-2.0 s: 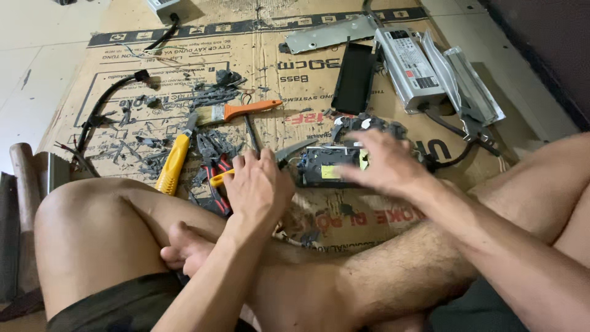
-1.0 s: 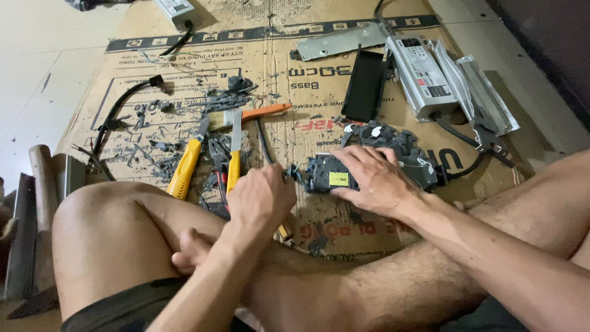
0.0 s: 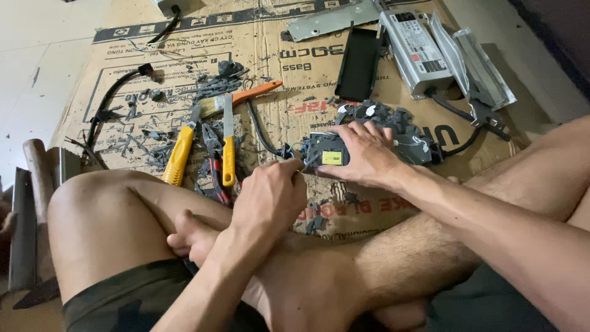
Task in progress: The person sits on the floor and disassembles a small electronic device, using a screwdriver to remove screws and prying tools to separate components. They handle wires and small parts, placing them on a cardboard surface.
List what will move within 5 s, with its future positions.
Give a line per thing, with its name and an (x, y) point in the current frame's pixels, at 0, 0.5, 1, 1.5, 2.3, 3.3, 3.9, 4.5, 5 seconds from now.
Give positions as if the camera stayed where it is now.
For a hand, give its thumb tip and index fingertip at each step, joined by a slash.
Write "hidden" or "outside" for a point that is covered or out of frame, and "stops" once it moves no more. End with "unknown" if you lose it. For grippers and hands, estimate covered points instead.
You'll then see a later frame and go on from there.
screwdriver: (297, 172) (294, 173) (291, 174) (301, 162) (283, 145) hidden (298, 155) hidden hidden
left hand: (300, 180)/(309, 175) (298, 172)/(300, 179) (297, 194)/(306, 169) (304, 164)/(308, 161) (292, 175)/(305, 174) (307, 147)/(306, 147) (311, 169)/(317, 166) (297, 169)/(301, 172) (294, 164)/(291, 172)
right hand: (320, 166)/(332, 130) (320, 174)/(330, 133) (323, 175)/(330, 133) (326, 164)/(340, 128) (320, 177)/(334, 135) (318, 179)/(336, 139) (328, 167)/(339, 134) (316, 177)/(336, 141) (311, 180)/(333, 141)

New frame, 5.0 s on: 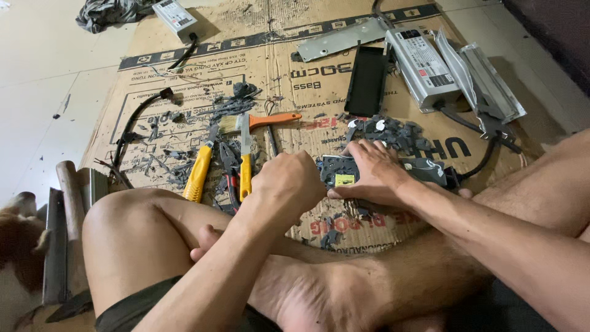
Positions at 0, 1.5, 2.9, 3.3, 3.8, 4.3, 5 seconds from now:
left hand: (309, 181)/(305, 188) (316, 189)/(333, 186) (319, 175)/(314, 187) (320, 201)/(322, 208) (313, 192)/(317, 187) (313, 191)/(314, 190) (317, 197)/(325, 193)
right hand: (324, 195)/(345, 156) (332, 189)/(349, 154) (331, 170)/(322, 163) (326, 171)/(320, 171) (328, 169)/(321, 170) (326, 179)/(323, 170) (343, 170)/(344, 156)

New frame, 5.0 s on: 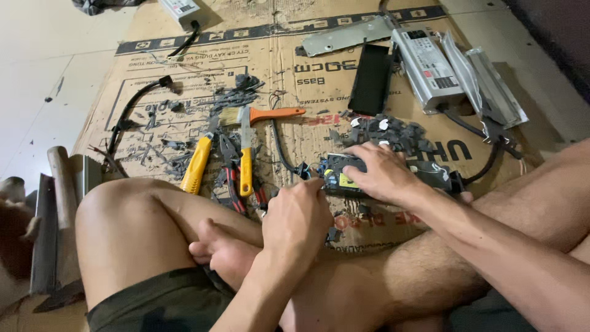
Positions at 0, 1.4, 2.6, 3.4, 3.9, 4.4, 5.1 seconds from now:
screwdriver: (321, 187) (329, 180) (306, 187) (326, 192) (327, 189) (320, 189) (320, 191)
left hand: (319, 194)/(326, 190) (329, 185)/(331, 179) (309, 192)/(312, 190) (325, 205)/(329, 198) (322, 193)/(329, 187) (321, 193)/(327, 192) (317, 191)/(318, 189)
right hand: (345, 168)/(345, 154) (337, 174)/(345, 155) (331, 152)/(334, 164) (339, 208)/(348, 164) (342, 206)/(349, 164) (336, 185)/(335, 166) (334, 186)/(339, 168)

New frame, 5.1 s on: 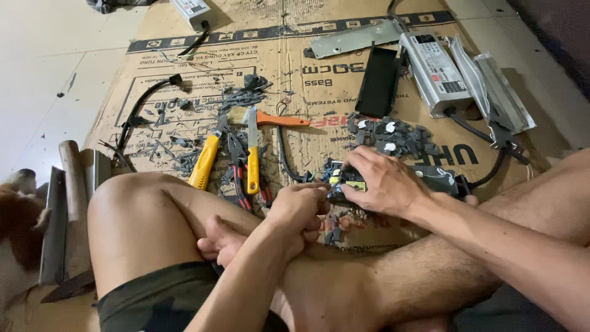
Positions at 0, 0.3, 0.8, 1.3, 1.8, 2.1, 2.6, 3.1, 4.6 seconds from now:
screwdriver: (326, 190) (330, 189) (335, 187) (332, 185) (333, 179) (330, 184) (330, 184) (331, 192) (333, 188)
left hand: (324, 190)/(324, 188) (327, 190)/(329, 186) (332, 190)/(336, 188) (325, 186)/(333, 182) (332, 187)/(338, 185) (330, 184)/(335, 179) (325, 188)/(332, 187) (323, 207)/(327, 217) (330, 187)/(332, 187)
right hand: (341, 186)/(345, 169) (343, 180)/(344, 170) (348, 172)/(341, 166) (349, 173)/(346, 162) (346, 167)/(348, 161) (348, 165)/(347, 161) (339, 174)/(351, 165) (346, 157)/(351, 163) (357, 163)/(358, 160)

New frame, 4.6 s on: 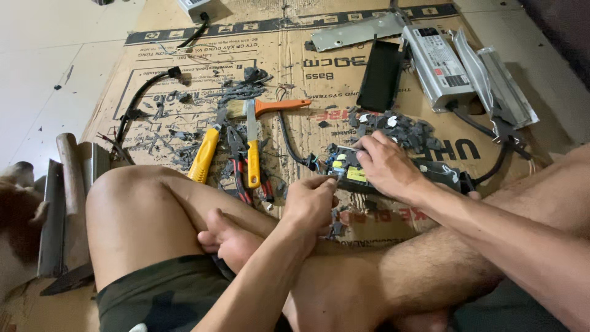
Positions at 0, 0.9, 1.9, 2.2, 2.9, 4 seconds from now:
screwdriver: (334, 182) hidden (340, 180) (319, 185) hidden (320, 183)
left hand: (330, 181)/(332, 181) (322, 180)/(319, 190) (338, 180)/(343, 181) (320, 185)/(325, 184) (329, 168)/(320, 173) (322, 204)/(324, 213)
right hand: (358, 156)/(359, 153) (347, 194)/(349, 148) (342, 186)/(346, 145) (345, 184)/(334, 164) (345, 188)/(349, 146) (342, 170)/(352, 143)

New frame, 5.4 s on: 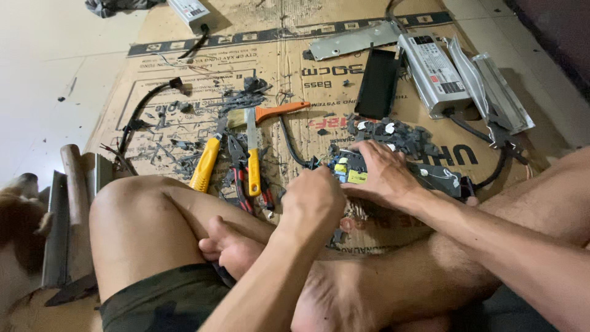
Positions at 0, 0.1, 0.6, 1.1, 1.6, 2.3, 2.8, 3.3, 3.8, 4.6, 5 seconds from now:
circuit board in grey potting with cables: (396, 176) (397, 175) (393, 174) (393, 175) (394, 174) (383, 171) (385, 174) (385, 172) stops
screwdriver: hidden hidden hidden (314, 188) (316, 192) (298, 165) (304, 163) (315, 169) (299, 168) (301, 161) (299, 161)
left hand: (327, 189)/(328, 193) (336, 191)/(333, 199) (341, 198)/(334, 205) (309, 195)/(315, 200) (313, 201)/(319, 201) (322, 169)/(307, 172) (318, 185)/(313, 186) (322, 188)/(314, 195) (312, 170)/(316, 183) (319, 166)/(311, 168) (313, 168)/(312, 171)
right hand: (340, 189)/(350, 149) (344, 189)/(350, 148) (353, 181)/(349, 148) (339, 189)/(351, 149) (338, 188)/(351, 150) (337, 183)/(342, 144) (337, 184)/(338, 146) (334, 178)/(341, 146) (335, 176)/(342, 142) stops

